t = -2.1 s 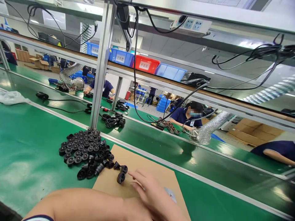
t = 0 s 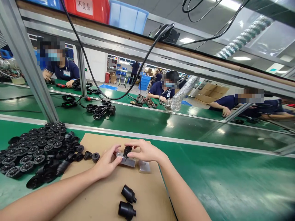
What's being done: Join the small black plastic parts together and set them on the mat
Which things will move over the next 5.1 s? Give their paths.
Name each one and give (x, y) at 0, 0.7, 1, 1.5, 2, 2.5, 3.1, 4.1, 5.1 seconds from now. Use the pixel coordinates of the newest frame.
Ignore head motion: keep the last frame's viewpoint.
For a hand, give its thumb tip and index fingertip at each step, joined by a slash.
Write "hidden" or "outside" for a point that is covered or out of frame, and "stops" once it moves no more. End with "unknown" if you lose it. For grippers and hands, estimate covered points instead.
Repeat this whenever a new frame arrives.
square metal block: (145, 166) (145, 166) (145, 166) (141, 162) (140, 154) (128, 152) stops
left hand: (121, 157)/(121, 147) (121, 156)/(121, 147) (121, 157)/(121, 147) (119, 160)/(120, 147) (119, 160)/(121, 148) (121, 163)/(121, 149) stops
right hand: (128, 154)/(123, 146) (128, 158)/(123, 148) (127, 157)/(122, 150) (143, 173)/(139, 158) (143, 164)/(143, 154) (126, 161)/(130, 151) (127, 163)/(130, 154) (127, 163)/(122, 146) (125, 163)/(126, 137)

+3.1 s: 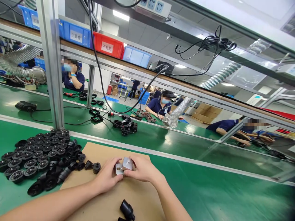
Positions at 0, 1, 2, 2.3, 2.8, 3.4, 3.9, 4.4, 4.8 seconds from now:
left hand: (121, 176)/(122, 161) (120, 177)/(121, 158) (121, 176)/(121, 158) (122, 176)/(122, 158) (121, 175)/(122, 158) (119, 174)/(121, 155) (119, 176)/(121, 154) stops
right hand: (127, 175)/(130, 166) (128, 175)/(124, 157) (126, 175)/(127, 148) (125, 174)/(126, 150) (130, 178)/(122, 155) (125, 170)/(126, 162) (130, 173)/(128, 164) (124, 174)/(127, 163) (125, 174)/(125, 164)

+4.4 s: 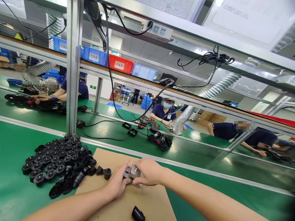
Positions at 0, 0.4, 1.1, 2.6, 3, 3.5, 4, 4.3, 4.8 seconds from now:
slotted rectangular metal fixture: (132, 178) (133, 179) (133, 185) (131, 183) (133, 179) (134, 176) (134, 176) (135, 180) (134, 180)
square metal block: (136, 171) (134, 172) (134, 176) (132, 175) (148, 175) (150, 184) (153, 182) stops
black plastic socket: hidden hidden hidden hidden (132, 174) (137, 191) (141, 192) (174, 178) (172, 179)
left hand: (128, 181)/(129, 160) (128, 183)/(130, 158) (133, 192)/(129, 159) (134, 193)/(128, 156) (132, 181)/(129, 157) (138, 196)/(147, 189) (142, 202)/(142, 178) (135, 188)/(138, 172) (131, 183)/(132, 168)
right hand: (135, 180)/(137, 170) (135, 180)/(135, 170) (139, 179)/(130, 171) (137, 183)/(131, 174) (149, 181)/(145, 167) (149, 188)/(147, 176) (142, 198)/(138, 184) (167, 176)/(170, 173) (167, 177)/(169, 176)

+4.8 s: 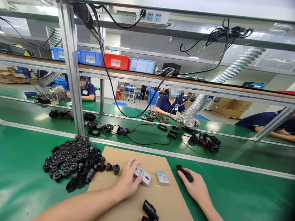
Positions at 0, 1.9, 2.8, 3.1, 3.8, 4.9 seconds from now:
slotted rectangular metal fixture: (142, 176) hidden (142, 171) stops
square metal block: (162, 178) (162, 178) (162, 178) (162, 178) (162, 173) (149, 157)
black plastic socket: (185, 174) (152, 201) stops
black plastic socket: (116, 169) (120, 165) (142, 165) stops
right hand: (179, 172)/(182, 171) (124, 160)/(123, 162) (143, 158)/(146, 161) (143, 159)/(145, 162) (158, 184)/(156, 169) (149, 166)/(146, 156)

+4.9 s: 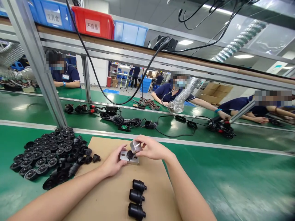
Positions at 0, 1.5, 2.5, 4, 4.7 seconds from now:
square metal block: (136, 146) (133, 155) (128, 154) (124, 155) (125, 156)
left hand: (125, 161)/(127, 146) (128, 163)/(125, 143) (126, 163)/(124, 141) (130, 170)/(122, 139) (131, 170)/(123, 139)
right hand: (137, 155)/(134, 145) (130, 167)/(126, 138) (127, 159)/(130, 148) (125, 162)/(131, 154) (128, 163)/(131, 154)

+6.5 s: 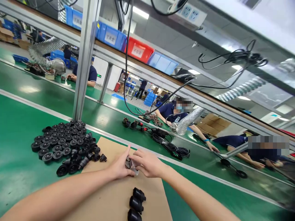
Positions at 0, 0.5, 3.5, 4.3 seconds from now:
square metal block: (134, 161) (150, 172) stops
small black plastic cap: (103, 158) (103, 158) (103, 158) (113, 167)
left hand: (134, 175)/(129, 145) (131, 162)/(139, 154) (95, 194)/(105, 177) (98, 150)/(98, 137)
right hand: (138, 167)/(130, 157) (150, 177)/(152, 166) (123, 186)/(120, 176) (112, 169)/(110, 163)

